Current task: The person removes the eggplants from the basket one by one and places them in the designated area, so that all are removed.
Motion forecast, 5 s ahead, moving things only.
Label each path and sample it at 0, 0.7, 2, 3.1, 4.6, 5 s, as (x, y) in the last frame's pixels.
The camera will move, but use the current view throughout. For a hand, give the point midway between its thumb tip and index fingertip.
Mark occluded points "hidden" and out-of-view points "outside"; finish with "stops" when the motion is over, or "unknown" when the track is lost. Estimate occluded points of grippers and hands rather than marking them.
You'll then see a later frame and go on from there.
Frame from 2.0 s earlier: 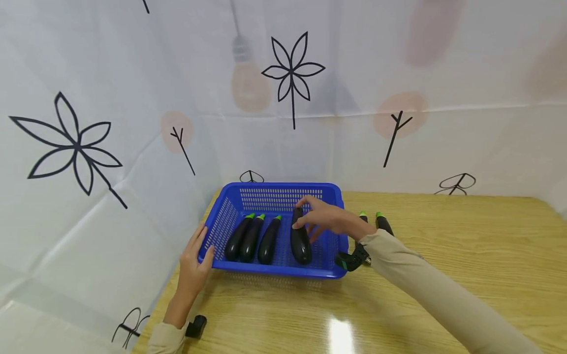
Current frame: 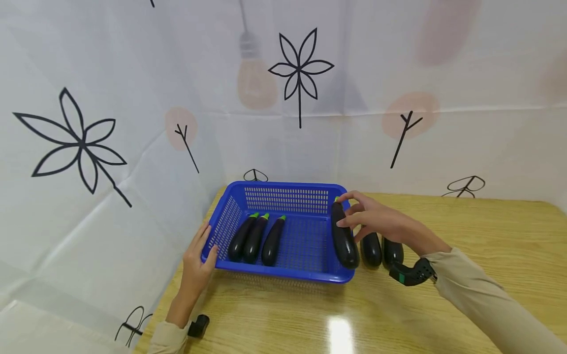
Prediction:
dark purple eggplant: (344, 236) (357, 235) (379, 237) (398, 241) (415, 244) (417, 246)
right hand: (346, 212) (361, 210) (385, 213) (403, 217) (420, 224) (422, 226)

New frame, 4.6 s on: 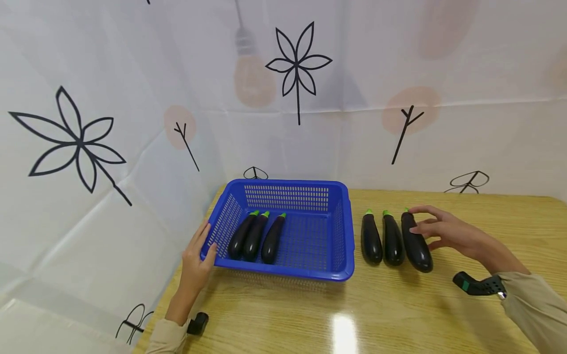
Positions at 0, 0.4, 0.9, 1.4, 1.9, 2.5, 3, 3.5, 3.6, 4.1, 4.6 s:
dark purple eggplant: (415, 242) (418, 244) (420, 244) (419, 242) (421, 242) stops
right hand: (421, 222) (423, 224) (425, 225) (424, 223) (424, 224) (427, 221) (429, 211) (413, 207) (409, 206) (387, 205) (368, 205)

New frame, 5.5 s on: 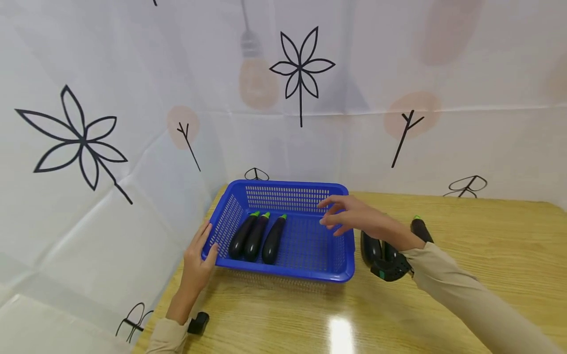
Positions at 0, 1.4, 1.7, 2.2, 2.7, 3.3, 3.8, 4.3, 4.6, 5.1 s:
dark purple eggplant: (274, 240) (274, 240) (274, 240) (274, 240) (271, 242) (275, 240) (278, 231) (286, 227) (292, 225) (303, 228)
right hand: (328, 215) (294, 221) (285, 224) (281, 225) (287, 220) (282, 226) (285, 217) (293, 209) (298, 207) (310, 208)

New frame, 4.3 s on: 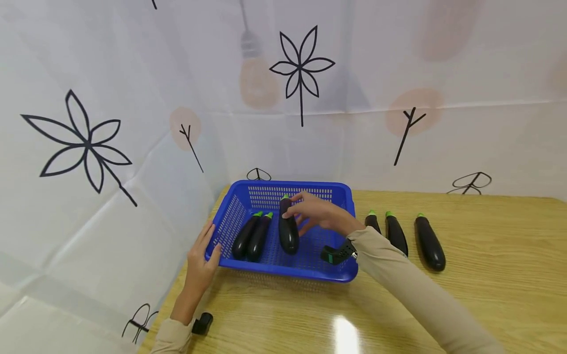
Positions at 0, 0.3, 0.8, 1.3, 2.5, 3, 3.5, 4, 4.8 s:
dark purple eggplant: (288, 226) (294, 225) (305, 227) (318, 228) (350, 227) (365, 230) (372, 232) (384, 234) (401, 237)
right hand: (295, 209) (300, 207) (312, 207) (325, 206) (357, 206) (371, 209) (378, 211) (391, 213) (409, 216)

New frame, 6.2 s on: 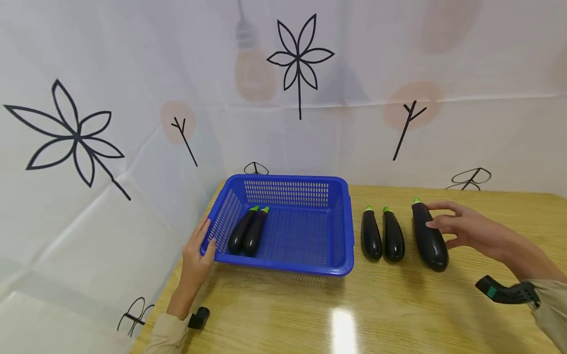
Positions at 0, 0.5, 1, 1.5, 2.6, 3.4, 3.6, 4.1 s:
dark purple eggplant: (429, 237) (441, 237) (452, 239) stops
right hand: (438, 216) (450, 218) (460, 222) (465, 226) (464, 225) (447, 211) (431, 207) (389, 205)

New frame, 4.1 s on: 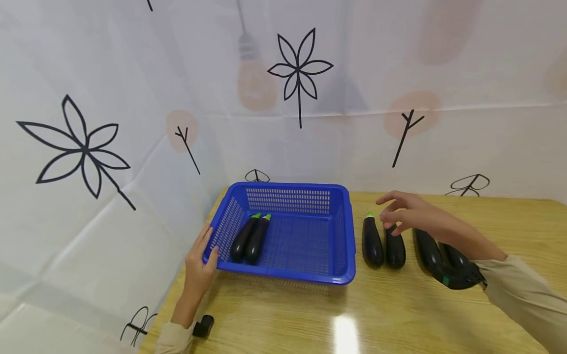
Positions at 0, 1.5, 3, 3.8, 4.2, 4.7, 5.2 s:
dark purple eggplant: (257, 240) (257, 240) (257, 240) (256, 241) (264, 237) (269, 232) (277, 233)
right hand: (389, 211) (313, 216) (269, 232) (263, 236) (269, 233) (274, 225) (281, 226)

